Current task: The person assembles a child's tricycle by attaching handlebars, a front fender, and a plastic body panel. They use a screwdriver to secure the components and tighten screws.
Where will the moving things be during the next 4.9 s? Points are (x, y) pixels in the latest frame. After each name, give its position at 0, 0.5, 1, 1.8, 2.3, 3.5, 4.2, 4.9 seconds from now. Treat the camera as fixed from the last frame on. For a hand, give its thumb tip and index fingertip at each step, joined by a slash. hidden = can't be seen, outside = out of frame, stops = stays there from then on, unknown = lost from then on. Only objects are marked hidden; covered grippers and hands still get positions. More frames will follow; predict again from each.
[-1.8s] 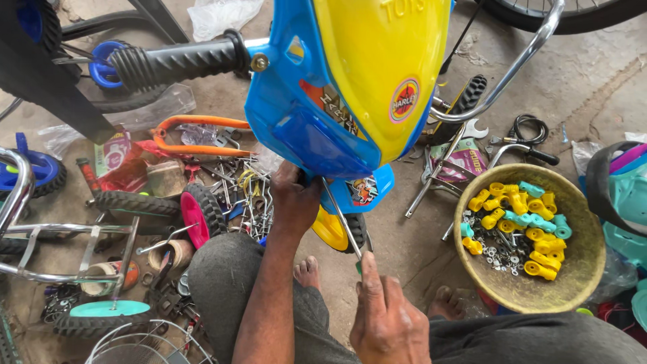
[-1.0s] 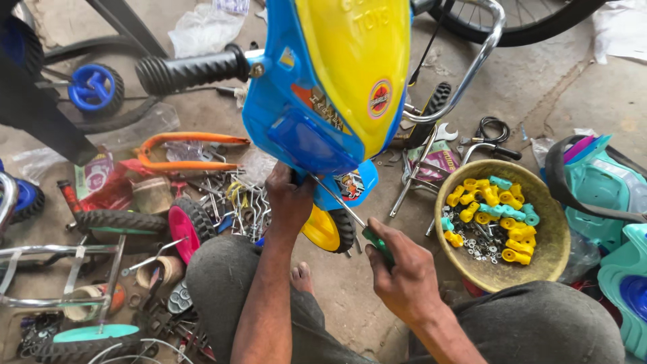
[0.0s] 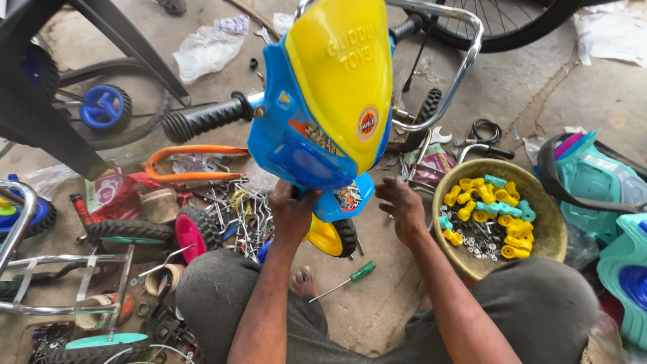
blue and yellow child's tricycle: (329, 136) (333, 137) (324, 140) (304, 181) (304, 177) (300, 165) (302, 158) (310, 134)
left hand: (322, 186)/(311, 178) (326, 190)/(315, 178) (274, 161)/(266, 158) (294, 235)/(282, 229) (309, 219)/(278, 213) (312, 214)/(278, 203) (309, 219)/(280, 208) (346, 204)/(283, 178)
right hand: (398, 179)/(383, 177) (362, 166)/(343, 161) (338, 213)/(332, 186) (315, 231)/(311, 223) (315, 239)/(302, 217) (318, 221)/(320, 201) (298, 197)/(296, 189) (324, 99)/(314, 115)

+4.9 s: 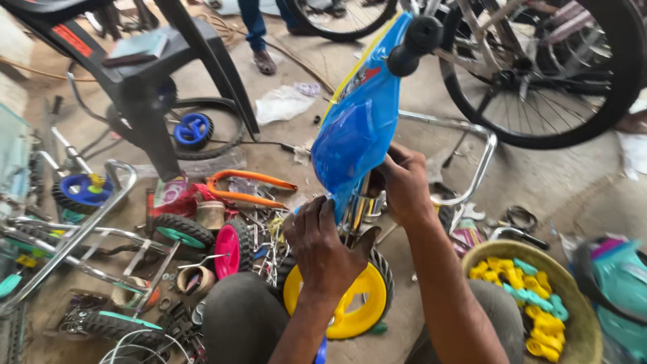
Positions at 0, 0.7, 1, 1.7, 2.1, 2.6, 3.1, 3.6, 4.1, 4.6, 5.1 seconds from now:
blue and yellow child's tricycle: (359, 172) (329, 184) (313, 184) (309, 184) (310, 183) stops
left hand: (375, 233)/(331, 199) (319, 229)/(299, 215) (301, 235)/(281, 220) (296, 241)/(276, 226) (294, 241)/(275, 228) (295, 238)/(279, 225) (295, 238)/(278, 224) (299, 231)/(276, 222) (295, 240)/(277, 223) (297, 236)/(276, 221) (310, 225)/(285, 217)
right hand: (375, 149)/(365, 159) (319, 180)/(324, 194) (299, 199)/(304, 206) (292, 208)/(296, 211) (292, 209)/(294, 208) (293, 206)/(300, 211) (293, 205)/(301, 209) (292, 206)/(301, 212) (293, 205)/(298, 208) (296, 203)/(300, 206) (308, 188)/(307, 189)

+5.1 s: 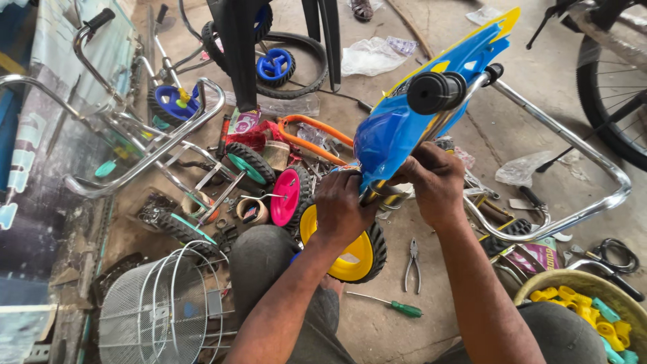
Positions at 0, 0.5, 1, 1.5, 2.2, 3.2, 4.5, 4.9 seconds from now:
blue and yellow child's tricycle: (404, 147) (403, 149) (400, 162) (379, 160) (377, 168) (372, 168) (392, 182) (409, 181)
left hand: (384, 195)/(361, 179) (385, 196)/(360, 176) (387, 196)/(367, 177) (371, 200)/(361, 179) (383, 199)/(378, 182) (390, 198)/(385, 182) (407, 243)/(398, 216) (419, 264)/(419, 237)
right hand: (399, 156)/(395, 156) (405, 160)/(399, 160) (477, 195)/(468, 194) (569, 317)/(569, 307) outside/(559, 363) outside (524, 356)/(524, 349) (517, 339)/(522, 326)

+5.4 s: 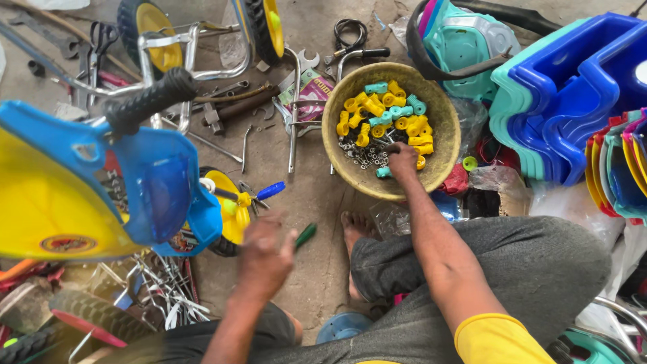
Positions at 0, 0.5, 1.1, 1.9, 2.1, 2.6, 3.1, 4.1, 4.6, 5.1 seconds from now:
blue and yellow child's tricycle: (157, 167) (157, 167) (157, 167) (157, 167) (157, 167) (157, 167) (157, 167) (157, 167) (157, 167) (154, 150)
small metal bolt: hidden hidden hidden hidden hidden hidden hidden hidden (245, 191) (227, 205)
left hand: (293, 232)/(282, 211) (371, 211)/(378, 188) (367, 206)/(374, 188) (367, 206)/(372, 192) (368, 206)/(372, 192) (368, 208)/(372, 192) (371, 215)/(371, 195) (287, 213)/(278, 202) (243, 197)/(257, 190) (234, 210)/(230, 207)
right hand: (390, 148)/(384, 142) (399, 144)/(397, 128) (421, 124)/(409, 113) (416, 141)/(410, 135) (404, 159)/(398, 154) (385, 159)/(384, 153) (388, 160)/(383, 154) (412, 132)/(408, 118) (241, 182)/(235, 174) (232, 189)/(234, 194)

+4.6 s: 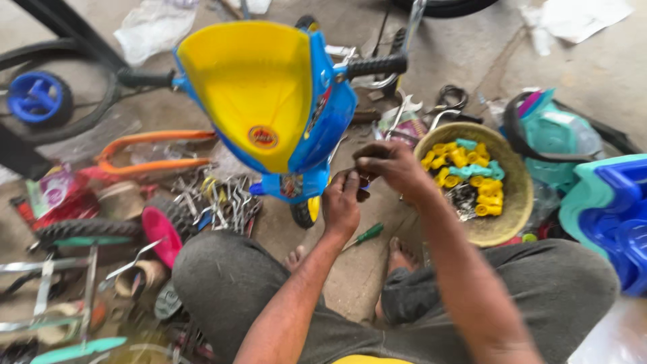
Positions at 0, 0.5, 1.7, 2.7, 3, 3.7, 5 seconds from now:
blue and yellow child's tricycle: (298, 116) (298, 117) (289, 130) (288, 129) (286, 130) (287, 130) (290, 137)
small metal bolt: (356, 170) (333, 177) hidden hidden hidden hidden hidden
left hand: (353, 173)/(362, 175) (341, 182)/(335, 179) (299, 196)/(301, 193) (327, 197)/(298, 180) (330, 194)/(298, 173) (330, 195)/(298, 178) (402, 233)/(396, 219)
right hand: (359, 161)/(354, 155) (341, 167)/(338, 173) (308, 190)/(303, 187) (320, 166)/(315, 159) (312, 166)/(310, 160) (312, 167)/(306, 162) (481, 186)/(485, 180)

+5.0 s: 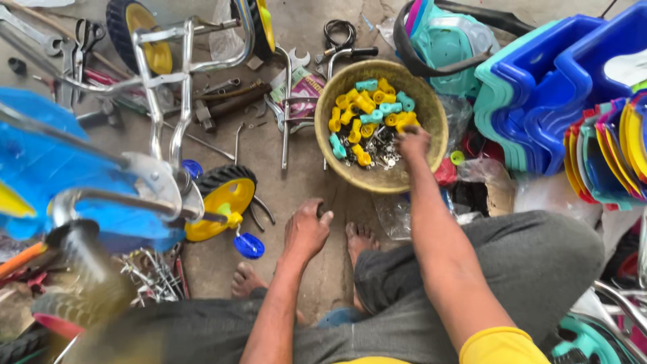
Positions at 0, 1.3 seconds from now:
left hand: (330, 213)/(321, 199) (296, 182)/(285, 170)
right hand: (394, 126)/(396, 117) (309, 165)/(298, 157)

